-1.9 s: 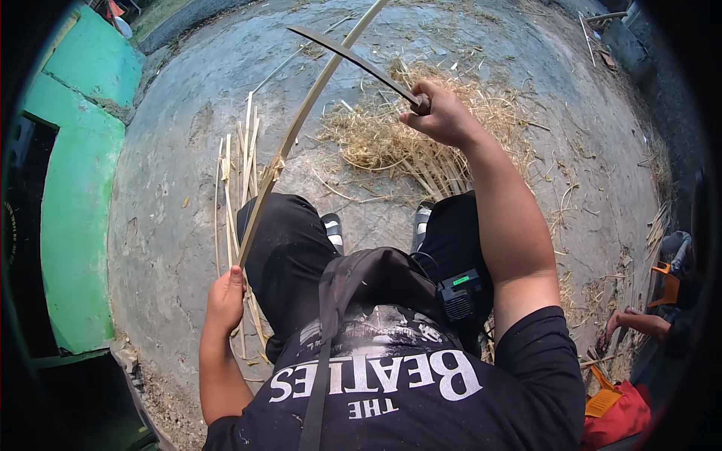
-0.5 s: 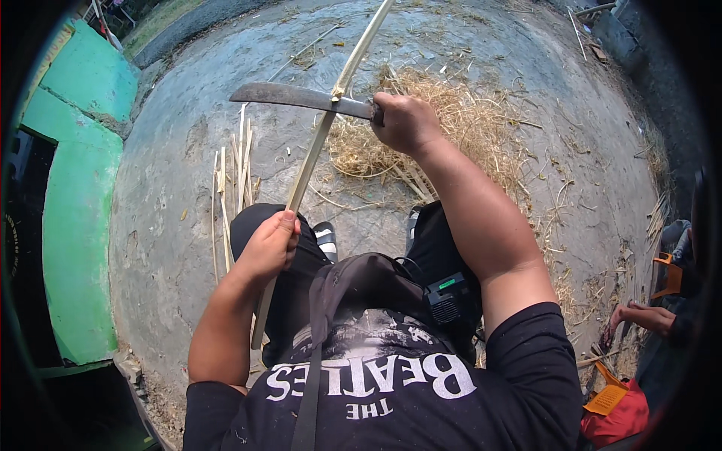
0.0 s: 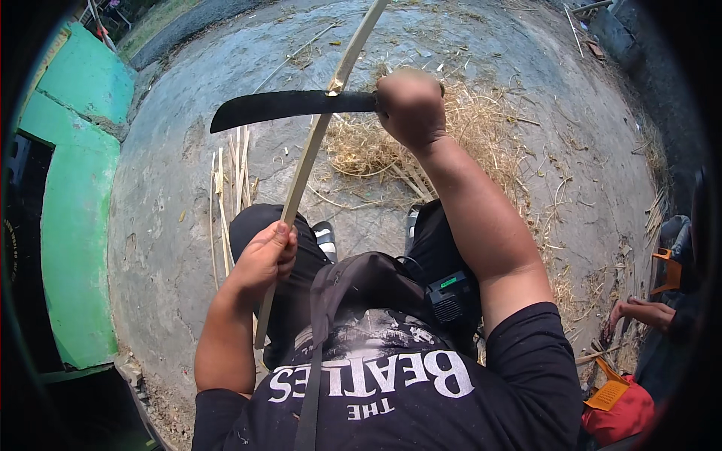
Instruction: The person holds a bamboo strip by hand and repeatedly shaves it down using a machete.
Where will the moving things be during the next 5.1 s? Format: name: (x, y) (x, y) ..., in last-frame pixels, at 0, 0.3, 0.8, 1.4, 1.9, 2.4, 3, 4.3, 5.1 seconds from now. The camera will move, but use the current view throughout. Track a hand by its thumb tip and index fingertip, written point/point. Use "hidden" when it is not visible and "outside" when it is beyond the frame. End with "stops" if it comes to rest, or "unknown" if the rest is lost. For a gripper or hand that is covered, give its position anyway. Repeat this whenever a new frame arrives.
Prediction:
machete: (307, 103) (294, 159) (309, 105) (295, 137) (298, 159) (320, 88) (305, 110) (308, 107) (295, 129)
left hand: (285, 219)/(294, 242) (294, 221)/(301, 243) (296, 218)/(304, 239) (293, 220)/(300, 238) (295, 224)/(305, 241) (291, 228)/(301, 245) (289, 231)/(298, 247) (286, 229)/(291, 243) (281, 228)/(279, 238)
right hand: (378, 92)/(386, 96) (360, 131)/(365, 126) (376, 99)/(381, 102) (365, 120)/(368, 119) (365, 121)/(370, 122) (382, 106)/(386, 107) (368, 117)/(375, 117) (371, 120)/(375, 120) (365, 128)/(366, 128)

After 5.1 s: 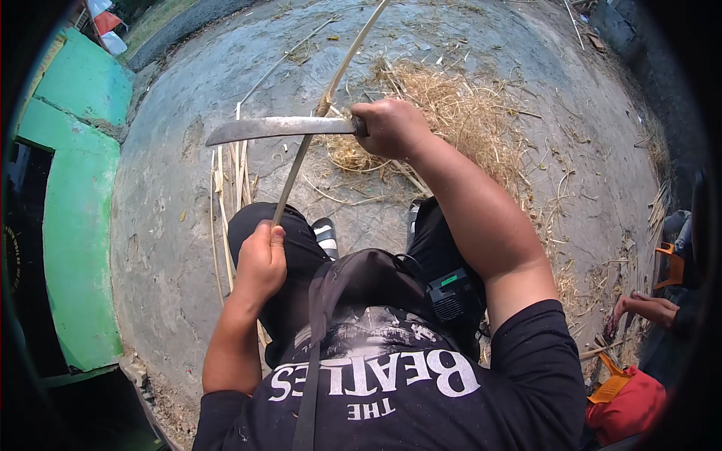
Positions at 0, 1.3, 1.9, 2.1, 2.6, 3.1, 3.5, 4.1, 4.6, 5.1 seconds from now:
machete: (291, 125) (293, 113) (294, 157) (311, 128) (292, 158) (284, 180) (285, 185) (297, 146) (298, 149) (310, 121)
long bamboo strip: (320, 112) (312, 129) (293, 172) (294, 191) (292, 187) (300, 193) (295, 198) (296, 184) (298, 190) (297, 183)
left hand: (280, 226)/(278, 236) (264, 238)/(262, 247) (254, 276)/(253, 286) (254, 299)/(253, 307) (254, 298)/(253, 307) (254, 297)/(252, 304) (255, 298)/(254, 306) (254, 299)/(255, 308) (255, 297)/(253, 307) (252, 294)/(252, 303)
right hand: (363, 123)/(364, 122) (363, 128)/(365, 128) (366, 150)/(363, 146) (369, 149)/(367, 145) (359, 163)/(358, 159) (354, 167)/(354, 161) (351, 161)/(354, 158) (359, 159)/(359, 153) (365, 151)/(364, 148) (371, 142)/(371, 137)

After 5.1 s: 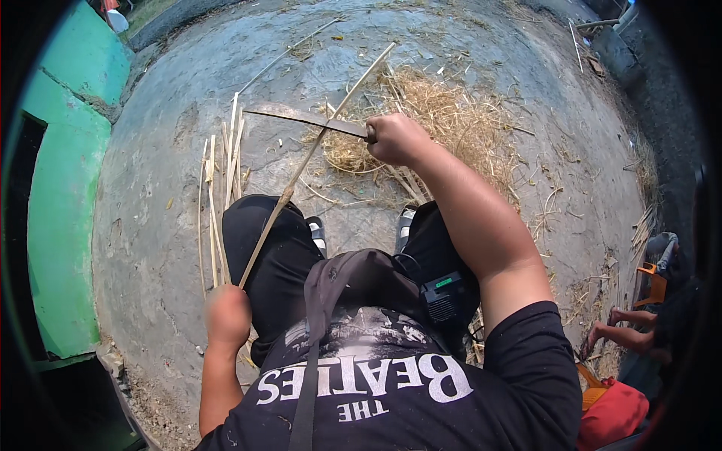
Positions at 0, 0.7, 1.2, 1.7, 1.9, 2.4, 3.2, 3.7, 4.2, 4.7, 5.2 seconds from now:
machete: (314, 118) (338, 100) (320, 122) (286, 165) (335, 94) (331, 106) (340, 100) (350, 86) (372, 64) (387, 56) (353, 79)
long bamboo strip: (294, 179) (286, 206) (285, 208) (282, 213) (281, 206) stops
left hand: (243, 289)/(240, 298) (231, 319)/(230, 327) (227, 328)/(226, 335) (228, 326)/(226, 332) (228, 324)/(227, 330) (223, 322)/(222, 329) (223, 318)/(222, 325) (224, 322)/(224, 330) (227, 321)/(227, 328) stops
right hand: (373, 145)/(372, 140) (384, 135)/(385, 135) (377, 146)/(378, 144) (362, 162)/(361, 158) (380, 139)/(379, 137) (381, 144)/(381, 140) (388, 134)/(389, 131) (394, 128)/(394, 124) (408, 111)/(410, 112) (412, 108)/(416, 108) (405, 111)/(405, 111)

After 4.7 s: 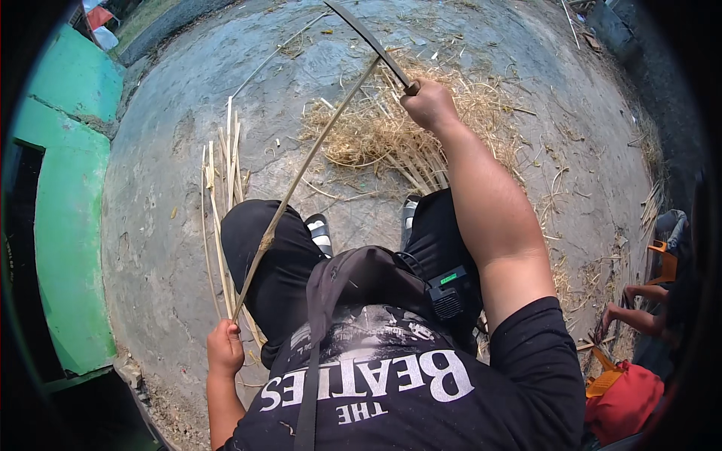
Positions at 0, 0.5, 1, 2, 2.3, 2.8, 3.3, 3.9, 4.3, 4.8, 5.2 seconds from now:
machete: (375, 45) (342, 72) (412, 36) (306, 128) (294, 178) (303, 127) (318, 112) (289, 181) (290, 168) (295, 193) (298, 130)
long bamboo strip: (283, 204) (284, 202) (294, 203) (296, 214) (294, 215) (288, 202) (290, 205) (295, 213) (291, 212) (294, 211) (294, 203)
left hand: (235, 324)/(235, 330) (236, 322)/(236, 329) (244, 324)/(240, 330) (254, 323)/(247, 323) (253, 320)/(249, 330) stops
right hand: (406, 96)/(410, 95) (398, 99)/(399, 100) (413, 90)/(421, 89) (376, 140)/(377, 138) (370, 152)/(367, 151) (367, 136)/(366, 135) (376, 129)/(376, 129) (362, 156)/(362, 152) (366, 150)/(365, 147) (362, 143)/(365, 140) (372, 127)/(373, 125)

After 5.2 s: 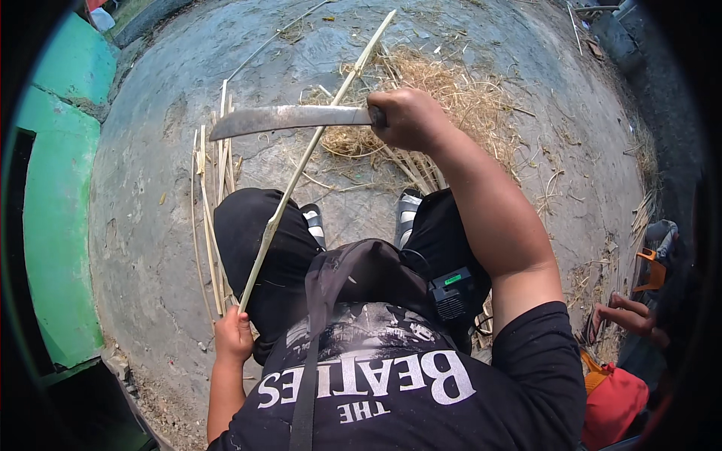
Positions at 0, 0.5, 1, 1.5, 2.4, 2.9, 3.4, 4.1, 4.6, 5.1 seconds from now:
machete: (299, 116) (298, 136) (298, 153) (307, 116) (338, 83) (353, 49) (424, 25) (343, 73) (320, 97) (289, 133)
long bamboo strip: (289, 192) (292, 197) (293, 192) (290, 191) (289, 192) (269, 203) (265, 203) (297, 176) (293, 178) (291, 179)
left hand: (245, 312)/(244, 321) (247, 312)/(243, 317) (247, 311)/(243, 317) (247, 311)/(243, 318) (238, 317)/(235, 325) (226, 331)/(222, 339) (224, 331)/(220, 339) (251, 284)/(239, 301) stops
right hand: (377, 118)/(378, 115) (379, 123)/(380, 121) (374, 123)/(376, 120) (386, 104)/(391, 104) (406, 90)/(407, 90) (408, 84)/(413, 86) (433, 82)/(437, 82) (387, 119)/(385, 116) (373, 129)/(371, 126) (365, 142)/(364, 139)

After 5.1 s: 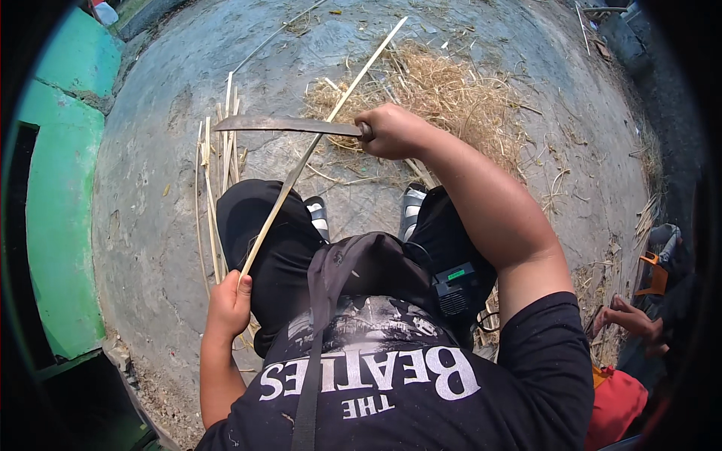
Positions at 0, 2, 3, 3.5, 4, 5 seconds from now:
machete: (296, 124) (294, 137) (310, 110) (328, 66) (317, 77) (299, 130)
long bamboo strip: (297, 170) (294, 186) (295, 177) (291, 182) stops
left hand: (250, 275)/(239, 293) (249, 296)/(240, 305) (252, 292)/(242, 297) (250, 294)/(240, 301) (252, 296)/(243, 299) (239, 291)/(241, 301)
right hand: (372, 134)/(371, 131) (372, 143)/(370, 137) (375, 133)/(374, 131) (385, 104)/(386, 105) (382, 108)/(383, 108) (376, 124)/(376, 121)

